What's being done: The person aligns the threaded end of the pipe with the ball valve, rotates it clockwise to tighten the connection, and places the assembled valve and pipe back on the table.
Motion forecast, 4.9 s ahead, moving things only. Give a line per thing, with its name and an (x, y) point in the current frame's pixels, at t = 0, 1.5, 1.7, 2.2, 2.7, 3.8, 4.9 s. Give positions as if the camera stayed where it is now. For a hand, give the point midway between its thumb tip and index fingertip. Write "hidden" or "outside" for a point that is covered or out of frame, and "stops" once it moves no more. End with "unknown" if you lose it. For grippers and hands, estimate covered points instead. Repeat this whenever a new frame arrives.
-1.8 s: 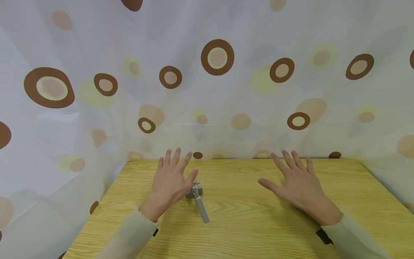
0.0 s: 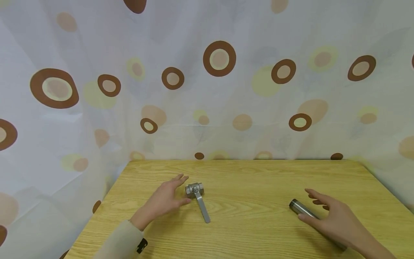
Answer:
metal ball valve with lever handle: (197, 191) (195, 191) (195, 191) (196, 191) (197, 192) (198, 187) (205, 187)
threaded steel pipe: (314, 220) (322, 221) (323, 222) (322, 221) (320, 216) (313, 199) (286, 190)
left hand: (195, 186) (199, 187) (200, 189) (201, 189) (201, 190) (202, 183) (208, 183)
right hand: (302, 199) (330, 226) (331, 226) (326, 224) (324, 219) (319, 197) (293, 189)

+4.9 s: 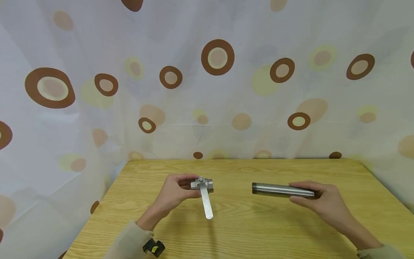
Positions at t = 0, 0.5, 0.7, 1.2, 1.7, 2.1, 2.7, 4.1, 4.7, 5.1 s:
metal ball valve with lever handle: (203, 187) (208, 187) (210, 187) (212, 186) (213, 185) (214, 186) (214, 186) (215, 188) stops
threaded steel pipe: (285, 191) (274, 190) (270, 190) (261, 189) (257, 187) (253, 187) (253, 187) (254, 189) stops
left hand: (207, 183) (211, 184) (212, 184) (215, 182) (216, 181) (216, 181) (217, 182) stops
right hand: (292, 188) (281, 187) (277, 187) (268, 185) (264, 184) (261, 183) (261, 184) stops

